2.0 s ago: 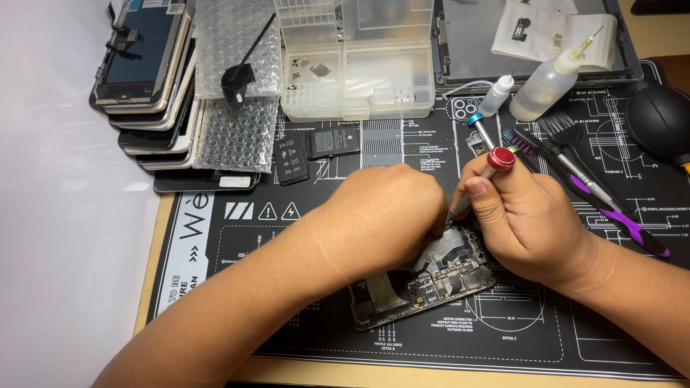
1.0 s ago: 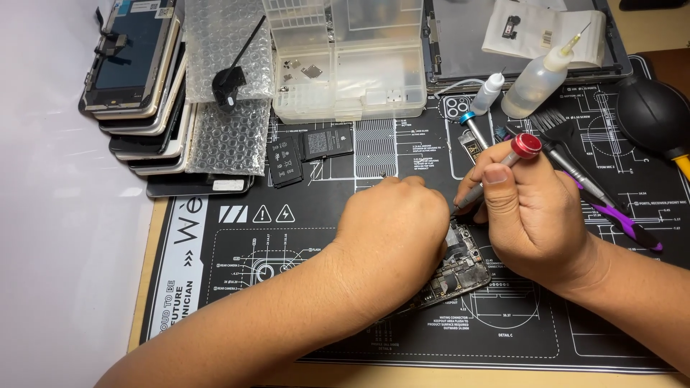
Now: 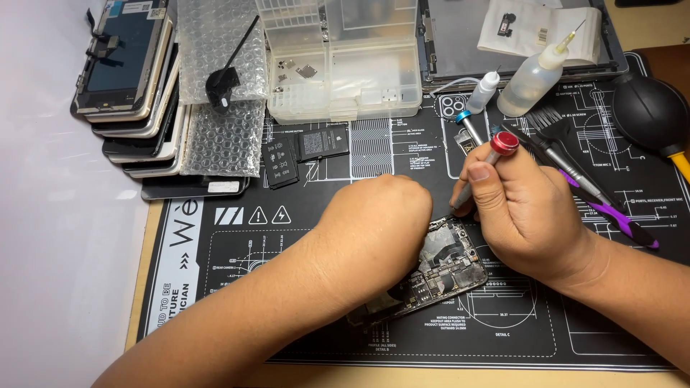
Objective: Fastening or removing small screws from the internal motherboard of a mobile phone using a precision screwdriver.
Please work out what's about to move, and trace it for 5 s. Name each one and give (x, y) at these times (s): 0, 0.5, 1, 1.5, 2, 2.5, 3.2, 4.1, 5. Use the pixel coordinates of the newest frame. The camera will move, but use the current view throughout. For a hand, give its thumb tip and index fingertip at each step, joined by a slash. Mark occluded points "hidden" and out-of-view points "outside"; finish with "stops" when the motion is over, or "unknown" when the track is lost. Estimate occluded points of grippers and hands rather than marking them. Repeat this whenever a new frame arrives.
red-capped precision screwdriver: (478, 176) (476, 178) (458, 214) (455, 215) (451, 199) (450, 184) (444, 177) (516, 173) (492, 214)
left hand: (395, 229)/(399, 232) (384, 233)/(394, 241) (387, 247)/(399, 254) (380, 230)/(404, 245) (378, 222)/(397, 233) (378, 222)/(396, 233) (376, 226)/(396, 238) (401, 245)/(414, 257) (404, 236)/(415, 235)
right hand: (479, 165)/(465, 184) (476, 170)/(463, 187) (458, 221)/(442, 208) (458, 217)/(443, 204) (447, 198)/(435, 207) (446, 182)/(443, 186) (435, 172)/(435, 174) (495, 171)/(521, 173) (482, 229)/(513, 219)

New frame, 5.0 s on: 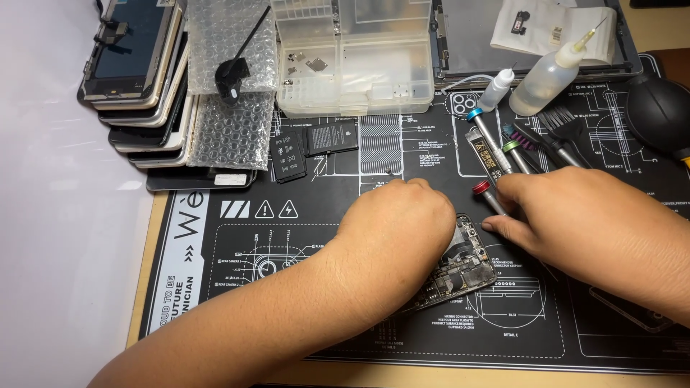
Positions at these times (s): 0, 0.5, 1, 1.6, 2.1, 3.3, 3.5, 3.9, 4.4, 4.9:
red-capped precision screwdriver: (501, 213) (498, 179) (484, 161) (480, 161) (485, 160) (478, 168) (475, 171) (471, 175) stops
left hand: (412, 234)/(423, 233) (431, 221)/(438, 217) (424, 222)/(430, 224) (429, 220)/(441, 223) (438, 215)/(450, 229) (395, 220)/(405, 229) (389, 221)/(408, 233) (389, 225)/(408, 238) (391, 221)/(408, 235) (390, 227)/(412, 241)
right hand: (491, 229)/(523, 219) (488, 190)/(494, 188) (478, 163)/(477, 154) (474, 158)/(472, 153) (473, 163)/(476, 156) (465, 168)/(476, 168) (462, 170)/(473, 172) (457, 176)/(470, 175) (458, 180)/(470, 177) (459, 182)/(465, 187)

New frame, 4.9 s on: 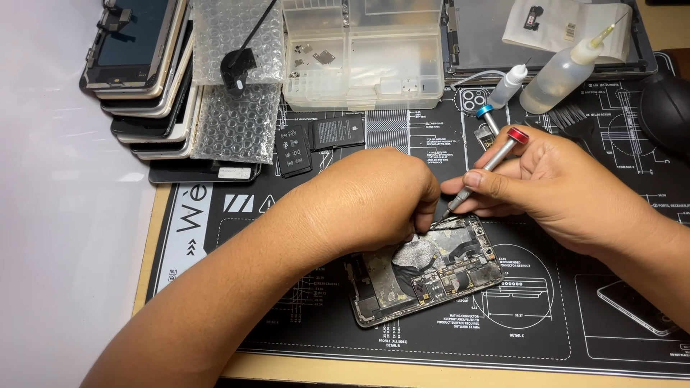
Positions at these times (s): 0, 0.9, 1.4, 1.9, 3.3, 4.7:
left hand: (397, 222)/(418, 238) (390, 224)/(416, 235) (400, 226)/(420, 240) (424, 214)/(435, 212) (432, 219)/(438, 214) (437, 244)/(425, 222)

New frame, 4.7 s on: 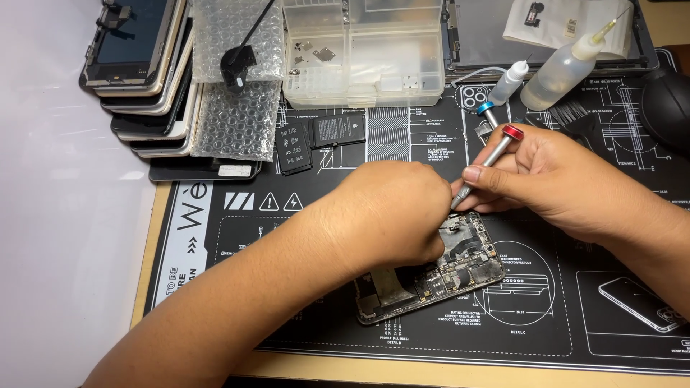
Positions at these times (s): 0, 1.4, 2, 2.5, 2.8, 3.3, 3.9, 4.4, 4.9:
red-capped precision screwdriver: (479, 174) (474, 176) (473, 180) (474, 181) (471, 187) (474, 185) stops
small black flex cable: (453, 228) (453, 228) (453, 228) (453, 228) (453, 228) (438, 227) (442, 226) (446, 227) (439, 228)
left hand: (438, 241)/(426, 219) (421, 233)/(397, 235) (413, 220)/(411, 227) (401, 213)/(415, 230) (390, 217)/(411, 230) (396, 236)/(409, 232) (406, 218)/(406, 221) (408, 230)/(415, 227) (415, 217)/(410, 216)
right hand: (467, 172)/(479, 180) (465, 180)/(470, 175) (463, 189)/(467, 183) (465, 192)/(474, 180) (463, 199)/(477, 185) (463, 198)/(476, 184) (463, 191)/(473, 183) stops

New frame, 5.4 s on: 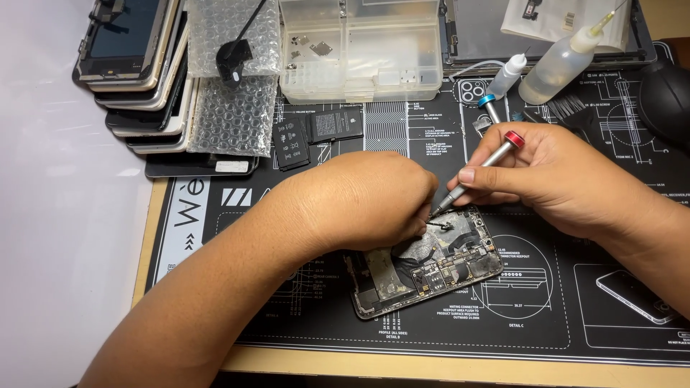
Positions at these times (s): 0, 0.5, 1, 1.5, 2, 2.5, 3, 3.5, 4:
red-capped precision screwdriver: (475, 175) (474, 176) (475, 177) (475, 177) (482, 167) (562, 102) (565, 106) (552, 112) (552, 137)
small black flex cable: (436, 224) (434, 226) (438, 227) (441, 229) (469, 201) (446, 132) (413, 162) stops
left hand: (421, 209)/(406, 213) (422, 211)/(400, 214) (427, 216)/(403, 218) (426, 222)/(407, 223) (446, 210)/(436, 206) (427, 148)/(414, 142) (395, 169)/(385, 168) (395, 163)/(374, 154) (385, 238)/(368, 229)
right hand: (463, 178)/(473, 180) (461, 181)/(470, 180) (462, 182)/(470, 180) (461, 182)/(467, 180) (465, 175)/(474, 171) (546, 86)/(576, 92) (548, 86)/(576, 98) (537, 96)/(567, 104) (539, 136)/(568, 136)

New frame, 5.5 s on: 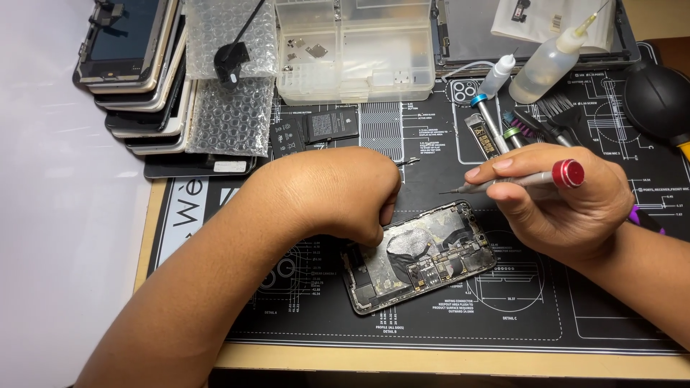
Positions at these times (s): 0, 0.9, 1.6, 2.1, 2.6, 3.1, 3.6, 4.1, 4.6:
red-capped precision screwdriver: (512, 181) (529, 163) (523, 161) (523, 158) (526, 152) (519, 123) (505, 129) (494, 132) (496, 123)
left hand: (367, 234)/(371, 236) (358, 221)/(352, 232) (383, 216)/(380, 230) (385, 225)/(377, 235) (385, 218)/(380, 231) stops
right hand: (494, 188)/(499, 172) (529, 168)/(536, 151) (516, 163)/(513, 157) (519, 156)/(511, 154) (531, 145)/(520, 142) (503, 122)/(515, 114) (489, 122)/(495, 123) (479, 130)/(490, 127) (482, 120)/(494, 117)

